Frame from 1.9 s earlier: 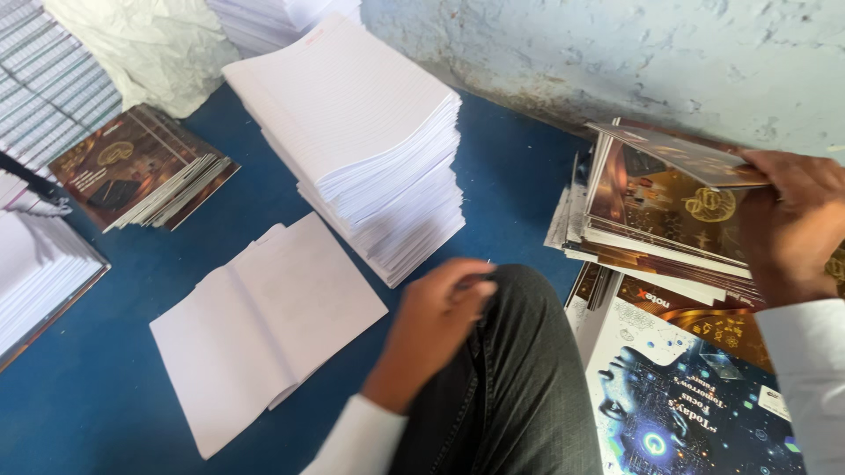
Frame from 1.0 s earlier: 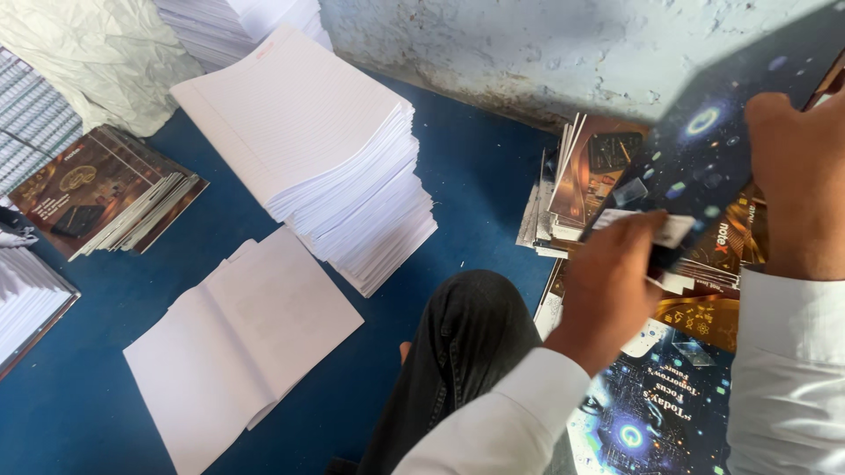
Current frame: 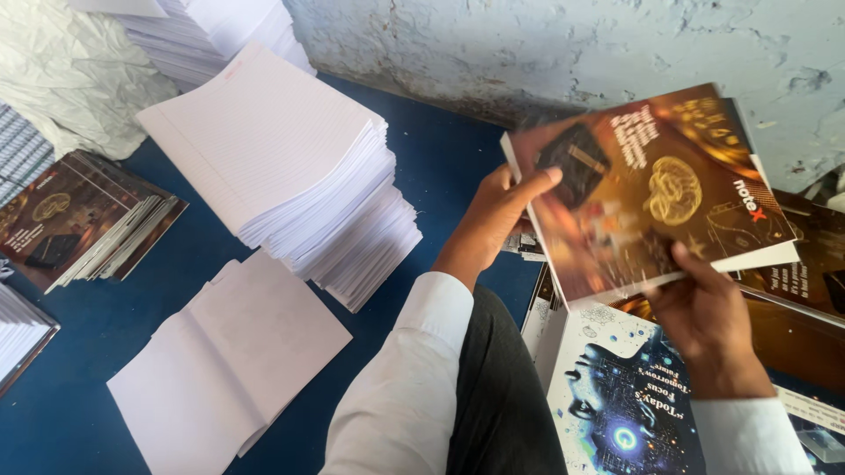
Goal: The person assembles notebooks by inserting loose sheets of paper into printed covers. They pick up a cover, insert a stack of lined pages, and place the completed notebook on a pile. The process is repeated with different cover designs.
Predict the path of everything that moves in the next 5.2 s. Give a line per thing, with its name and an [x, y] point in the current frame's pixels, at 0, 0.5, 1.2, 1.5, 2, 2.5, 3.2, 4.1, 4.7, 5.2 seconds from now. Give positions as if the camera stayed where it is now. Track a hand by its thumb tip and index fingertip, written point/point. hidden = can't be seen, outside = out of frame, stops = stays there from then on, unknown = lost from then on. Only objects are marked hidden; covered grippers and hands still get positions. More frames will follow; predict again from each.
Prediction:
brown noteX cover: [647, 191] [648, 184] [650, 189] [649, 187] [648, 183] [655, 208] [692, 245] [755, 208] [670, 177] [513, 169]
stack of printed covers: [624, 203] [624, 203] [651, 186] [647, 183] [643, 180] [651, 208] [684, 247] [741, 215] [638, 191] [469, 195]
left hand: [550, 178]/[545, 180] [534, 208]/[530, 217] [562, 209]/[553, 214] [554, 201]/[543, 206] [550, 198]/[546, 202] [538, 213]/[529, 217] [517, 209]/[510, 217] [512, 199]/[509, 202] [556, 136]/[517, 165] [429, 218]/[436, 177]
right hand: [683, 246]/[667, 233] [663, 216]/[645, 215] [653, 229]/[611, 255] [662, 215]/[608, 241] [643, 206]/[605, 238] [638, 252]/[636, 258] [693, 275]/[688, 271] [781, 245]/[785, 235] [723, 220]/[697, 207] [586, 201]/[574, 178]

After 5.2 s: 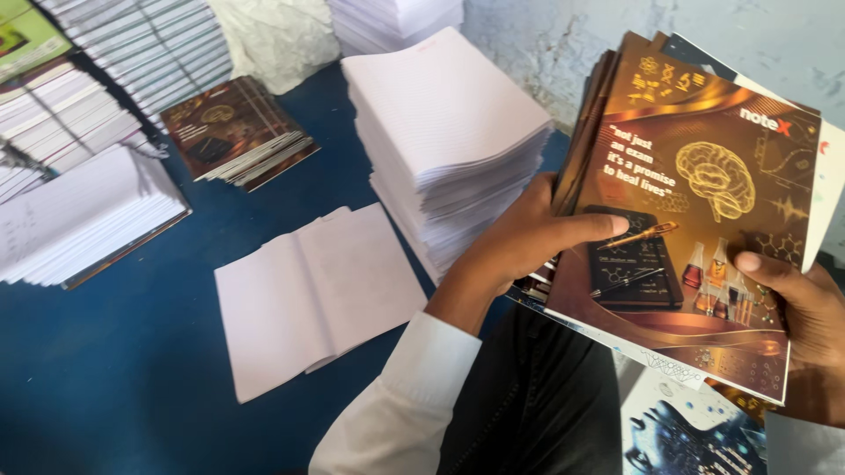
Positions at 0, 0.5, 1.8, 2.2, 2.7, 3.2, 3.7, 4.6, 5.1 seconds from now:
brown noteX cover: [687, 211] [567, 190] [157, 322] [172, 338] [159, 360] [128, 379] stops
stack of printed covers: [684, 218] [571, 196] [167, 324] [178, 341] [165, 364] [134, 385] stops
bundle of lined pages: [446, 103] [446, 103] [446, 103] [446, 103] [446, 103] [446, 103] [413, 112] [418, 135] [375, 159]
left hand: [620, 229]/[614, 195] [477, 226]/[457, 185] [122, 359]/[119, 339] [145, 368]/[146, 359] [123, 394]/[131, 387] [103, 355]/[86, 352] [271, 318]/[247, 305] [355, 163]/[410, 174] [325, 202]/[337, 186]
right hand: [740, 264]/[721, 239] [635, 226]/[635, 211] [228, 353]/[239, 310] [229, 356]/[237, 327] [218, 346]/[233, 332] [268, 308]/[269, 294] [383, 168]/[398, 137] [367, 203]/[384, 184] [394, 192]/[415, 146]

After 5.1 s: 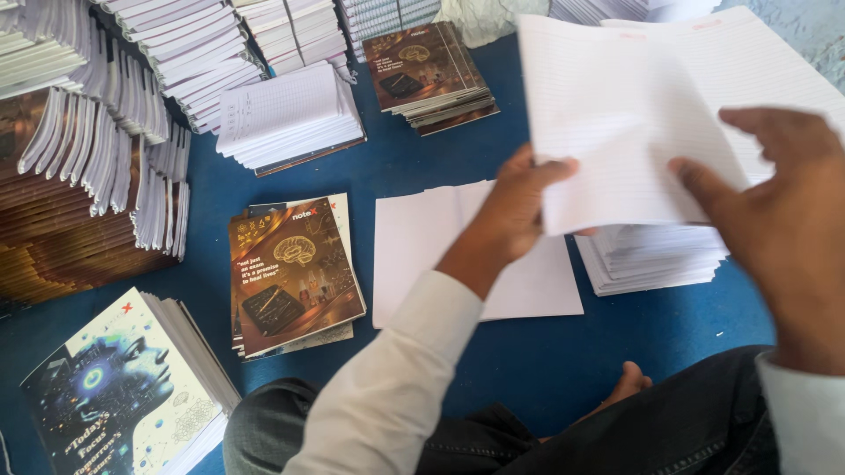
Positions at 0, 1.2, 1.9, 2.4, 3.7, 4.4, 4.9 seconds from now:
bundle of lined pages: [621, 125] [531, 215] [531, 223] [533, 225] [530, 224] [534, 221] [547, 197]
white index sheet: [469, 253] [469, 253] [462, 257] [461, 256] [461, 246] [486, 240] [494, 232]
left hand: [576, 159]/[576, 145] [406, 289]/[392, 281] [387, 291]/[377, 280] [391, 292]/[372, 281] [381, 240]/[381, 250] [458, 237]/[474, 237] [464, 245]/[412, 223]
right hand: [679, 169]/[736, 119] [568, 238]/[575, 217] [563, 244]/[575, 227] [565, 246]/[577, 227] [559, 245]/[568, 226] [542, 247]/[552, 228] [540, 242]/[542, 221]

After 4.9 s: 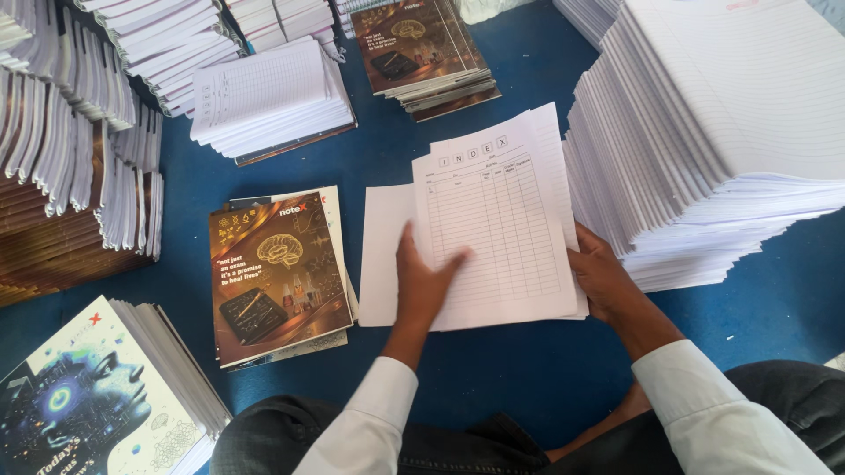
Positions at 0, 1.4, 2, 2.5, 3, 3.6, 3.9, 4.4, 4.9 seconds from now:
bundle of lined pages: [557, 198] [496, 221] [493, 222] [492, 227] [496, 226] [496, 244] [496, 245] [484, 247] [497, 250]
white index sheet: [494, 227] [493, 222] [492, 222] [489, 226] [494, 225] [494, 242] [495, 244] [482, 246] [496, 248]
left hand: [465, 249]/[408, 223] [416, 232]/[431, 227] [419, 233]/[438, 232] [435, 243]/[444, 237] [434, 234]/[443, 224] [436, 241]/[446, 231] [429, 242]/[443, 232] [430, 244]/[440, 236] [327, 216]/[289, 206]
right hand: [548, 246]/[549, 222] [538, 255]/[532, 230] [537, 263]/[534, 227] [536, 259]/[529, 232] [586, 210]/[545, 221] [579, 215]/[536, 223] [538, 231]/[516, 238] [519, 263]/[518, 250] [525, 269]/[531, 244]

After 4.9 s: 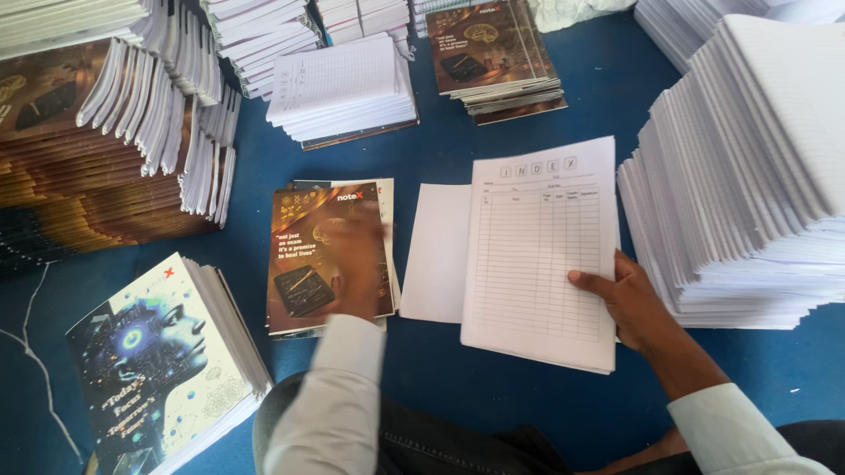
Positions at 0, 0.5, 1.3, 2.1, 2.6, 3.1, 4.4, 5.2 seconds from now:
brown noteX cover: [326, 257] [326, 257] [326, 253] [439, 234] [464, 253] [496, 242] [521, 257] [515, 259]
bundle of lined pages: [543, 256] [538, 262] [538, 263] [534, 270] [544, 271] [562, 257] hidden hidden
white index sheet: [540, 255] [535, 261] [535, 261] [531, 268] [541, 268] [562, 248] hidden hidden
left hand: [380, 206]/[344, 193] [402, 281]/[357, 252] [382, 250]/[368, 257] [479, 254]/[467, 257] [457, 271]/[420, 259] [447, 243]/[418, 231] [448, 240]/[451, 213] [469, 251]/[468, 246]
right hand: [570, 278]/[577, 254] [566, 282]/[569, 257] [567, 283]/[571, 260] [562, 287]/[567, 263] [557, 290]/[562, 263] [571, 272]/[564, 256] [565, 283]/[558, 263] [559, 285]/[553, 256]

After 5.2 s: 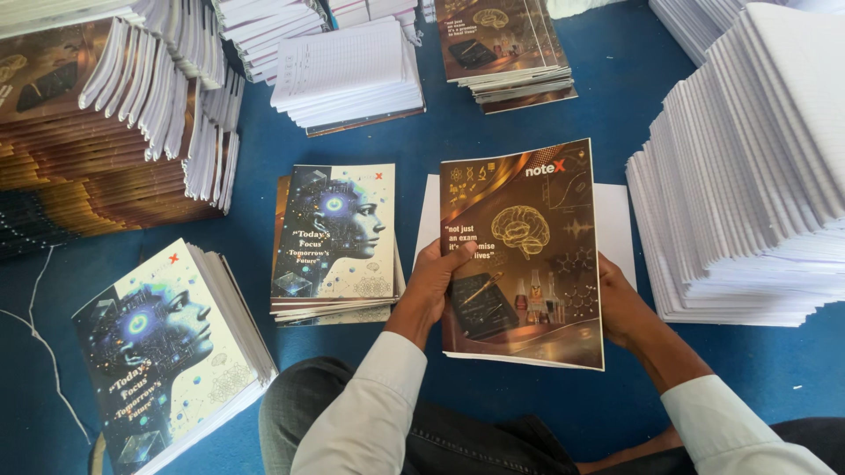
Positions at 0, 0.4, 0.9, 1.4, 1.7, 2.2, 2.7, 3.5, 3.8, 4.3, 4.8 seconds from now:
brown noteX cover: [522, 253] [511, 239] [523, 226] [312, 221] [144, 299] [154, 356] [150, 365] stops
bundle of lined pages: [813, 82] [813, 82] [813, 82] [813, 82] [813, 82] [813, 82] [813, 82] [813, 82] [841, 89] outside outside
left hand: [474, 244]/[474, 239] [462, 234]/[461, 230] [472, 289]/[463, 256] [285, 303]/[280, 264] [133, 384]/[134, 355] [133, 423]/[130, 414] [200, 347]/[174, 346] [502, 246]/[482, 256] [573, 243]/[561, 246] [702, 142]/[745, 168] [677, 197]/[668, 160]
right hand: [564, 280]/[559, 252] [600, 240]/[588, 230] [580, 254]/[578, 226] [566, 263]/[569, 265] [558, 274]/[557, 280] [551, 288]/[551, 294] [545, 295]/[545, 294] [782, 142]/[830, 120] [805, 148]/[829, 132] [703, 217]/[746, 185] [747, 198]/[792, 173]

